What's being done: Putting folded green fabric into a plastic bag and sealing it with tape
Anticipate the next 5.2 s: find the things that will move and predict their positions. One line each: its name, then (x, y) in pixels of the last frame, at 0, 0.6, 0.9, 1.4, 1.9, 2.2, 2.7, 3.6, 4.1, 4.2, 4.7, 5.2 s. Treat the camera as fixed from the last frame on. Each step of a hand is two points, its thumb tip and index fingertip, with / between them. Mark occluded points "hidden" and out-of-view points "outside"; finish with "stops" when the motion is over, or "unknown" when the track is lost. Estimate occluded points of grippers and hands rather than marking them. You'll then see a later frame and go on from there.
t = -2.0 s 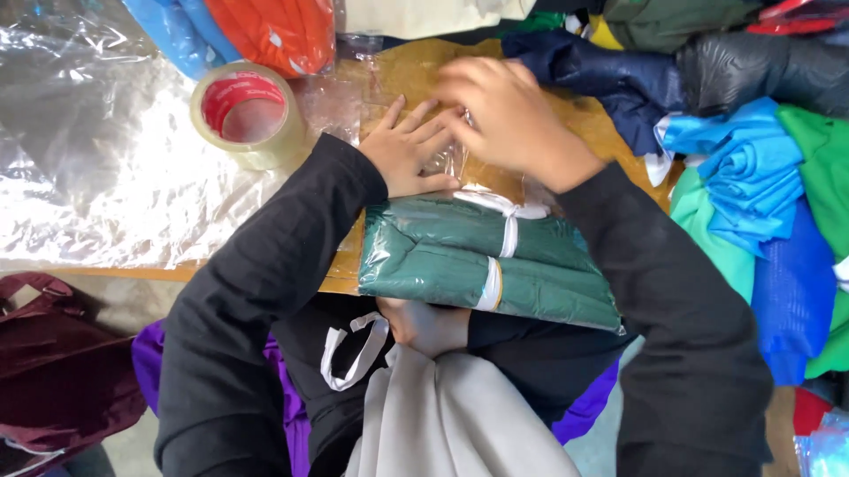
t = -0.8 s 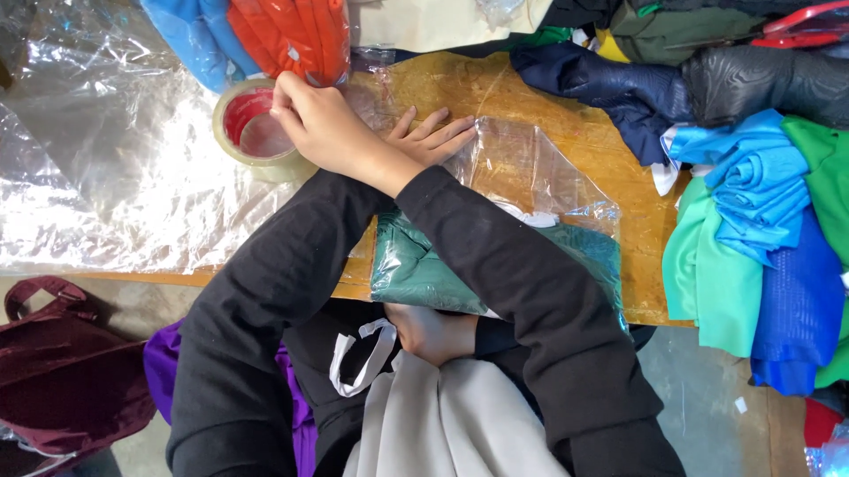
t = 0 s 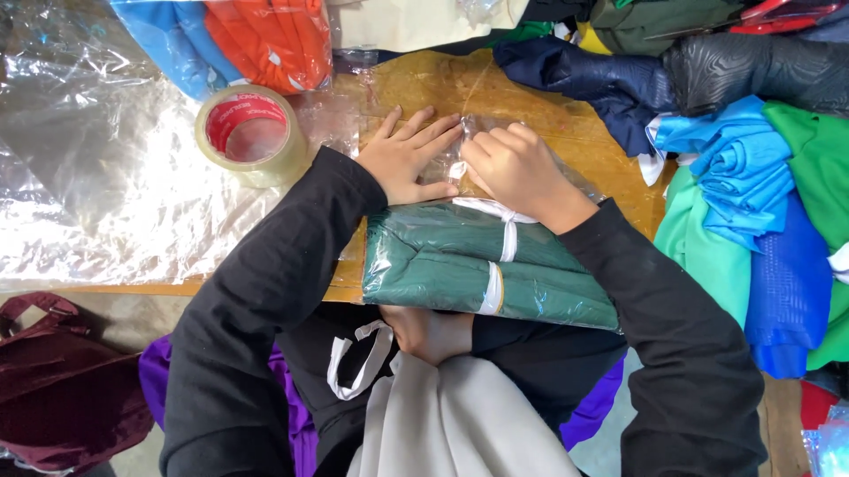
small piece of clear tape: (458, 168) (455, 171) (456, 173) (459, 176) (450, 179) (446, 181) (447, 183) (449, 177) hidden hidden hidden hidden
left hand: (458, 193)/(461, 129) (460, 197)/(460, 131) (461, 197)/(461, 129) (451, 159)/(461, 129) (444, 173)/(462, 129) (444, 175)/(462, 130) unknown
right hand: (470, 158)/(480, 163) (469, 158)/(479, 166) (479, 157)/(486, 166) (473, 159)/(487, 172) (453, 179)/(472, 186) (451, 189)/(468, 192) (466, 192)/(459, 200) (492, 176)/(453, 182) (527, 136)/(499, 112) (552, 150)/(554, 121) (551, 161)/(554, 153) (537, 132)/(534, 122)

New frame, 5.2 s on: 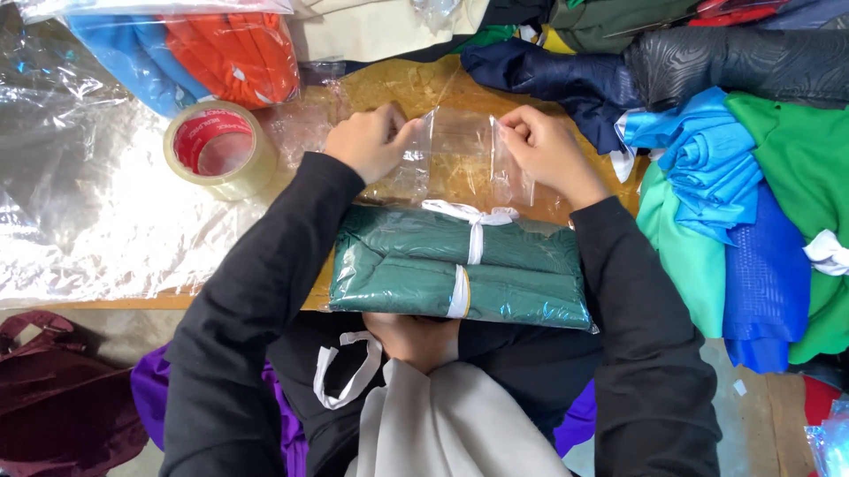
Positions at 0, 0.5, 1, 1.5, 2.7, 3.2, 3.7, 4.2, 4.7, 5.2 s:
left hand: (422, 124)/(400, 135) (423, 141)/(400, 132) (452, 192)/(456, 137) (444, 213)/(455, 142) (449, 199)/(455, 132) (450, 179)/(447, 121) (422, 152)/(421, 115) (423, 141)/(428, 137) (417, 141)/(421, 140) (421, 145)/(422, 151)
right hand: (505, 136)/(502, 126) (500, 140)/(504, 126) (486, 167)/(469, 147) (465, 209)/(451, 179) (459, 203)/(438, 169) (484, 162)/(459, 139) (493, 154)/(496, 132) (495, 144)/(491, 141) (505, 145)/(486, 150) (507, 149)/(489, 153)

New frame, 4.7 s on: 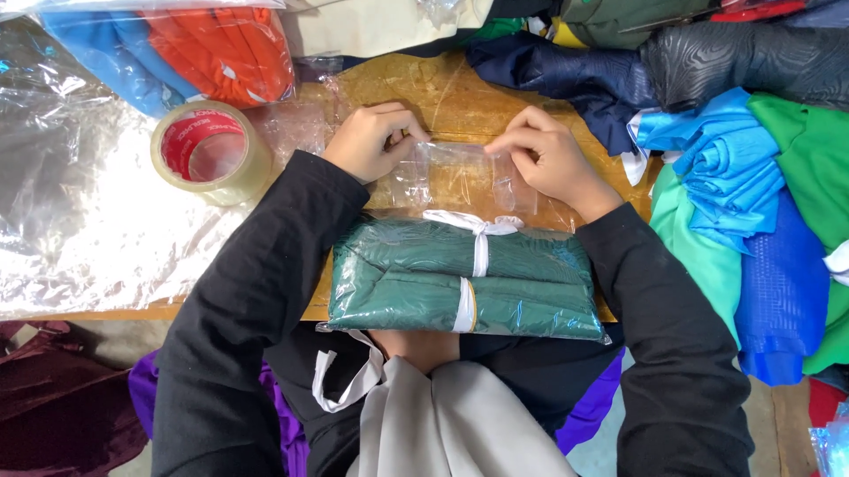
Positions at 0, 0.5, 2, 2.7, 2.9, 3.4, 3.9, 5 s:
right hand: (510, 144)/(490, 151) (512, 148)/(492, 153) (507, 157)/(513, 145) (519, 151)/(519, 144) (519, 150)/(518, 141) (514, 147)/(515, 139) (515, 143)/(516, 125) (502, 160)/(502, 151)

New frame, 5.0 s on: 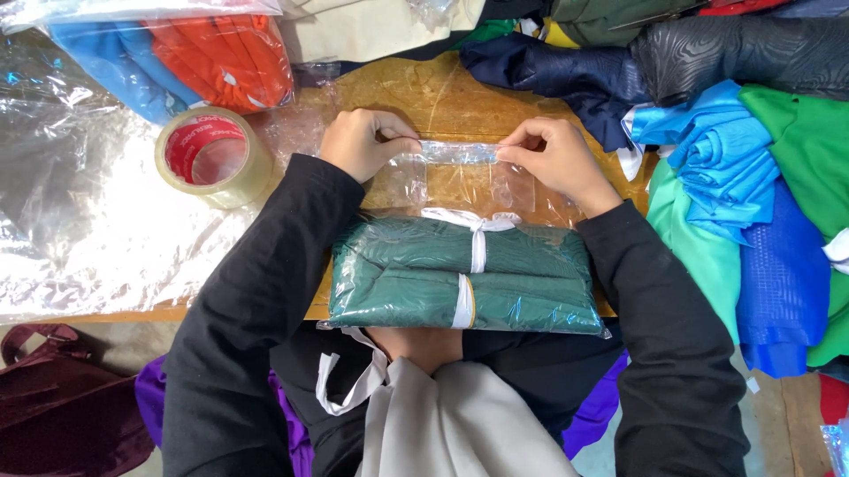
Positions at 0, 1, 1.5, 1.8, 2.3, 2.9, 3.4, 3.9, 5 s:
left hand: (421, 145)/(417, 137) (410, 120)/(412, 137) (401, 137)/(407, 129) (410, 148)/(414, 127) (406, 141)/(402, 134) (423, 151)/(416, 136) (420, 156)/(417, 136) (417, 151)/(416, 139) (408, 158)/(413, 157)
right hand: (497, 159)/(497, 150) (496, 153)/(498, 146) (496, 155)/(498, 147) (497, 154)/(497, 146) (496, 156)/(497, 140) (497, 161)/(499, 144) (496, 162)/(499, 150) (497, 156)/(496, 142) (510, 162)/(508, 171)

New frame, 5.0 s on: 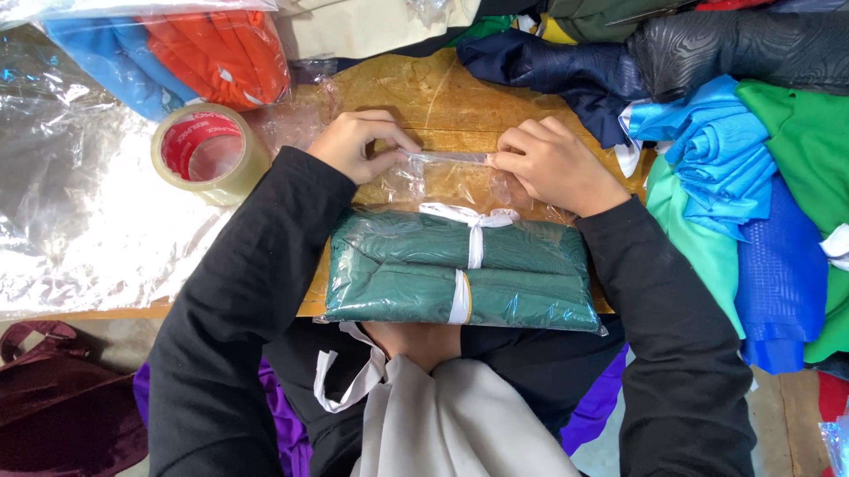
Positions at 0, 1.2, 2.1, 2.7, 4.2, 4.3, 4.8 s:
clear plastic bag with folded green fabric: (460, 254) (464, 255) (461, 256) (462, 256) (464, 231) stops
left hand: (409, 155)/(413, 153) (409, 162)/(400, 155) (382, 155)/(382, 152) (425, 162)/(418, 152) (408, 165)/(416, 162) (404, 157)/(418, 157) (406, 148)/(404, 155)
right hand: (510, 158)/(508, 168) (529, 163)/(522, 178) (531, 172)/(503, 177) (499, 154)/(495, 155) (528, 161)/(516, 151) (521, 154)/(514, 145) (518, 166)/(516, 149)

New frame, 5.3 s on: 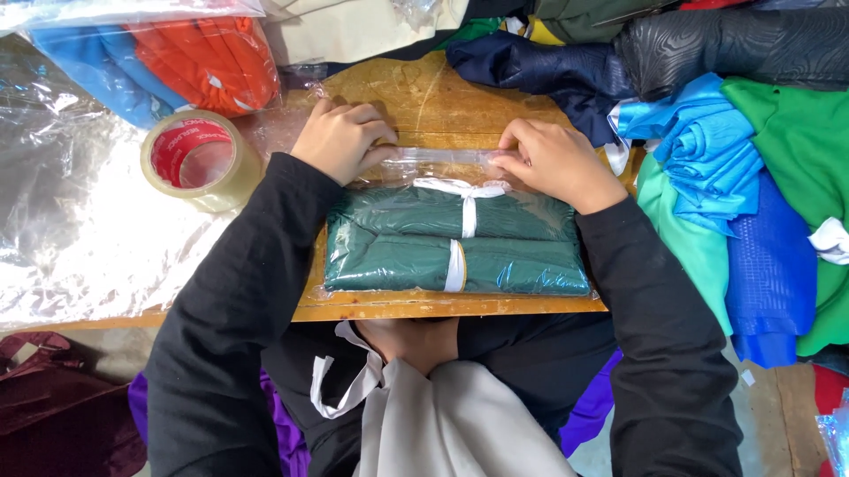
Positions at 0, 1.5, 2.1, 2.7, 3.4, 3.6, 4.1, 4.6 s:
clear plastic bag with folded green fabric: (454, 231) (455, 234) (455, 235) (454, 234) (452, 210) stops
left hand: (400, 153)/(388, 140) (404, 176)/(381, 173) (398, 184)/(388, 168) (391, 177)/(388, 167) (387, 155)/(387, 146) (385, 156)/(385, 149) (405, 146)/(393, 155) (405, 154)/(395, 155)
right hand: (501, 162)/(507, 147) (505, 177)/(507, 173) (507, 173)/(512, 165) (509, 171)/(512, 168) (510, 155)/(513, 150) (521, 160)/(510, 151) (518, 151)/(518, 159) (506, 152)/(505, 159)

